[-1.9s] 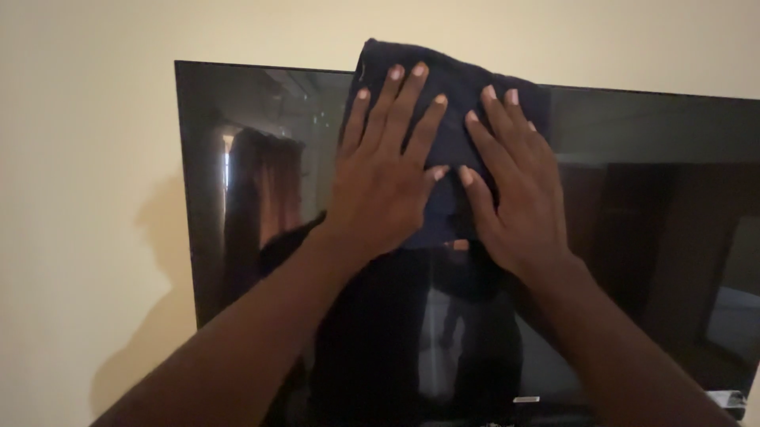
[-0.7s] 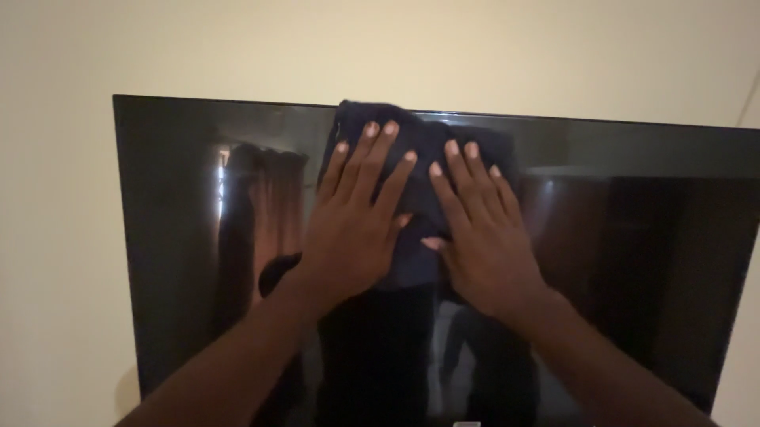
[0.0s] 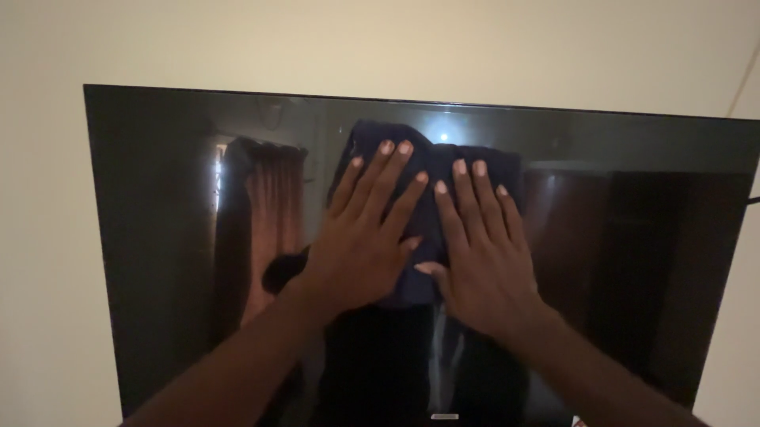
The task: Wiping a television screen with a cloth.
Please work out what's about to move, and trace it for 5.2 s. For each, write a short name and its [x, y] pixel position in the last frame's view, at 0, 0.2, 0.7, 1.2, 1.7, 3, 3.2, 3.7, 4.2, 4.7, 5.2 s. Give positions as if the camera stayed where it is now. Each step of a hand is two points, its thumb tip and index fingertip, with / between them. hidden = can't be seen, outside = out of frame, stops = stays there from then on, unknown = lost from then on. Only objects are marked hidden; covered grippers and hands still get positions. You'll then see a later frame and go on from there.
dark navy cloth: [425, 216] [433, 199] [439, 176] [459, 180] [469, 182] [431, 172] [411, 170] [417, 174] [437, 185] [441, 185] [390, 201]
left hand: [417, 238]/[423, 174] [424, 220]/[429, 154] [437, 191]/[439, 132] [463, 204]/[465, 141] [466, 206]/[473, 145] [411, 183]/[428, 125] [392, 183]/[407, 122] [410, 189]/[416, 128] [431, 194]/[436, 139] [431, 193]/[439, 134] [374, 212]/[378, 156]
right hand: [418, 263]/[443, 186] [423, 243]/[450, 165] [440, 211]/[463, 145] [462, 215]/[484, 153] [465, 216]/[492, 152] [424, 200]/[445, 132] [411, 198]/[423, 132] [424, 201]/[428, 132] [440, 193]/[452, 144] [441, 197]/[455, 137] [383, 221]/[392, 160]

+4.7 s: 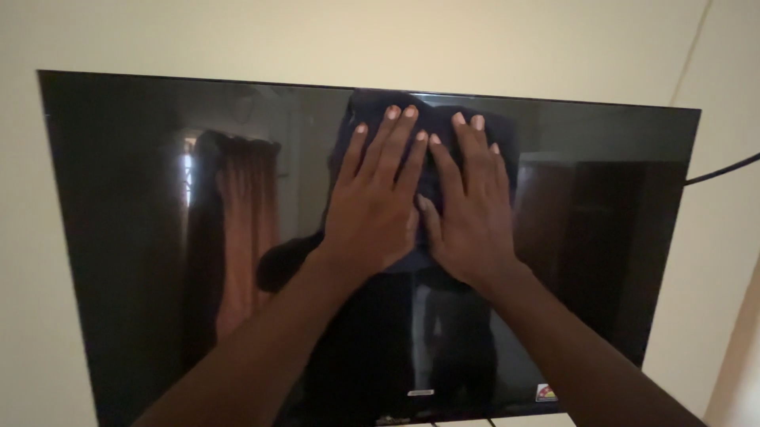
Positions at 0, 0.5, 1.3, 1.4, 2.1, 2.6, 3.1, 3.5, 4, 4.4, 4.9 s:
dark navy cloth: [423, 186] [371, 204] [403, 231] [411, 236] [477, 260] [481, 317] [460, 360] [425, 372] [362, 386] [330, 397] [321, 414]
left hand: [413, 194]/[421, 135] [355, 215]/[358, 158] [388, 237]/[387, 186] [399, 242]/[397, 189] [468, 267]/[467, 214] [473, 338]/[471, 278] [447, 376]/[439, 316] [411, 389]/[394, 332] [344, 409]/[320, 358] [305, 426]/[275, 381] outside/[261, 408]
right hand: [422, 198]/[436, 138] [365, 224]/[373, 162] [404, 241]/[398, 183] [413, 246]/[406, 188] [470, 265]/[476, 213] [474, 329]/[483, 273] [453, 373]/[462, 312] [414, 389]/[416, 330] [345, 417]/[346, 350] outside/[300, 384] outside/[289, 409]

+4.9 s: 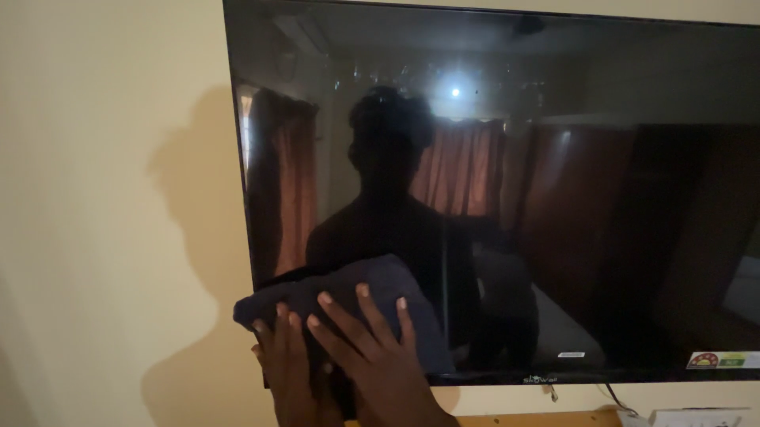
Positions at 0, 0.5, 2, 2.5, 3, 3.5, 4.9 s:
dark navy cloth: [344, 326] [342, 313] [347, 157] [340, 114] [345, 83] [340, 99] [328, 282]
left hand: [324, 356]/[292, 319] [314, 345]/[279, 311] [301, 180]/[284, 126] [294, 118]/[281, 60] [290, 82]/[282, 13] [298, 102]/[243, 28] [287, 291]/[261, 249]
right hand: [328, 368]/[315, 319] [329, 353]/[304, 307] [336, 181]/[301, 131] [328, 123]/[293, 77] [317, 85]/[294, 38] [328, 105]/[310, 41] [305, 306]/[307, 264]

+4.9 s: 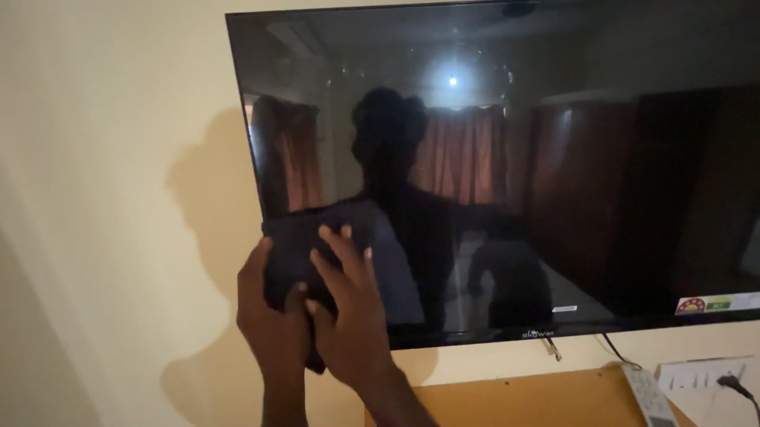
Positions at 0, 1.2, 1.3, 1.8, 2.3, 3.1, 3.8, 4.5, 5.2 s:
dark navy cloth: [340, 275] [293, 339] [292, 341] [273, 344] [262, 364] [299, 368] [350, 366] [411, 358] [451, 355]
left hand: [296, 288]/[264, 242] [281, 349]/[254, 383] [275, 353]/[248, 380] [222, 362]/[241, 349] [261, 364]/[248, 360] [278, 365]/[289, 358] [338, 364]/[326, 361] [408, 359]/[392, 352] [446, 355]/[427, 343]
right hand: [315, 303]/[314, 256] [327, 367]/[344, 309] [320, 376]/[338, 308] [288, 405]/[328, 334] [332, 389]/[343, 367] [356, 378]/[358, 365] [385, 385]/[398, 361] [444, 381]/[455, 361] [503, 375]/[504, 349]

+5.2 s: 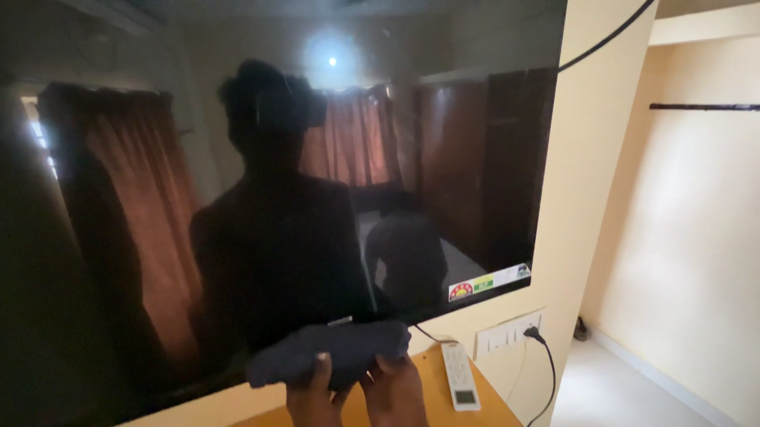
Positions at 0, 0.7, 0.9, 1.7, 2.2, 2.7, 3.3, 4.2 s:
dark navy cloth: [331, 352] [314, 363] [300, 370] [341, 374] [371, 368] [391, 373] [470, 336] [508, 315]
left hand: [325, 354]/[307, 347] [311, 363]/[283, 358] [295, 375]/[280, 358] [334, 379]/[326, 365] [367, 376]/[351, 358] outside/[380, 423] [463, 349]/[456, 331] [498, 321]/[487, 305]
right hand: [380, 358]/[381, 333] [352, 359]/[346, 351] [357, 373]/[351, 362] [410, 360]/[401, 346] [433, 356]/[425, 340] [445, 360]/[447, 341] [527, 317]/[516, 305] [550, 315]/[545, 301]

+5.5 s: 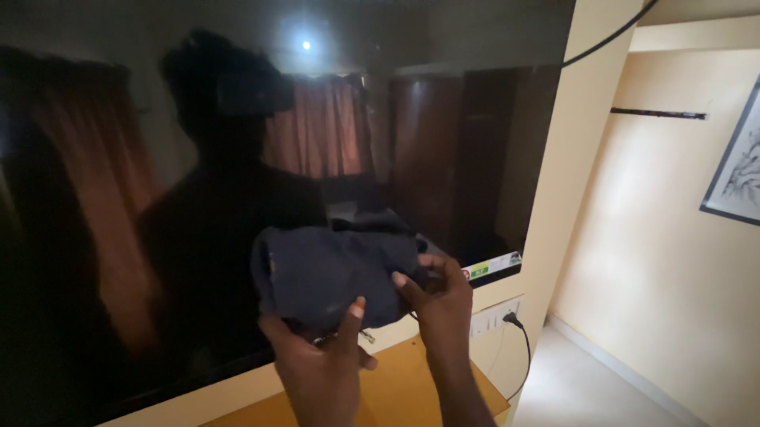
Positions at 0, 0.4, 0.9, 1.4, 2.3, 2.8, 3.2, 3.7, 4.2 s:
dark navy cloth: [340, 276] [330, 283] [308, 266] [311, 206] [313, 195] [298, 229] [284, 255] [261, 253] [254, 245]
left hand: [362, 302]/[285, 290] [346, 294]/[272, 284] [318, 294]/[212, 265] [353, 274]/[339, 225] [338, 261]/[325, 195] [298, 266]/[300, 202] [283, 300]/[284, 234] [257, 287]/[259, 233] [263, 290]/[252, 219]
right hand: [395, 277]/[417, 260] [369, 280]/[382, 255] [379, 220]/[368, 195] [376, 177]/[357, 138] [359, 165]/[379, 163] [306, 264]/[309, 195] [290, 300]/[293, 230] [276, 302]/[276, 234] [264, 293]/[271, 218]

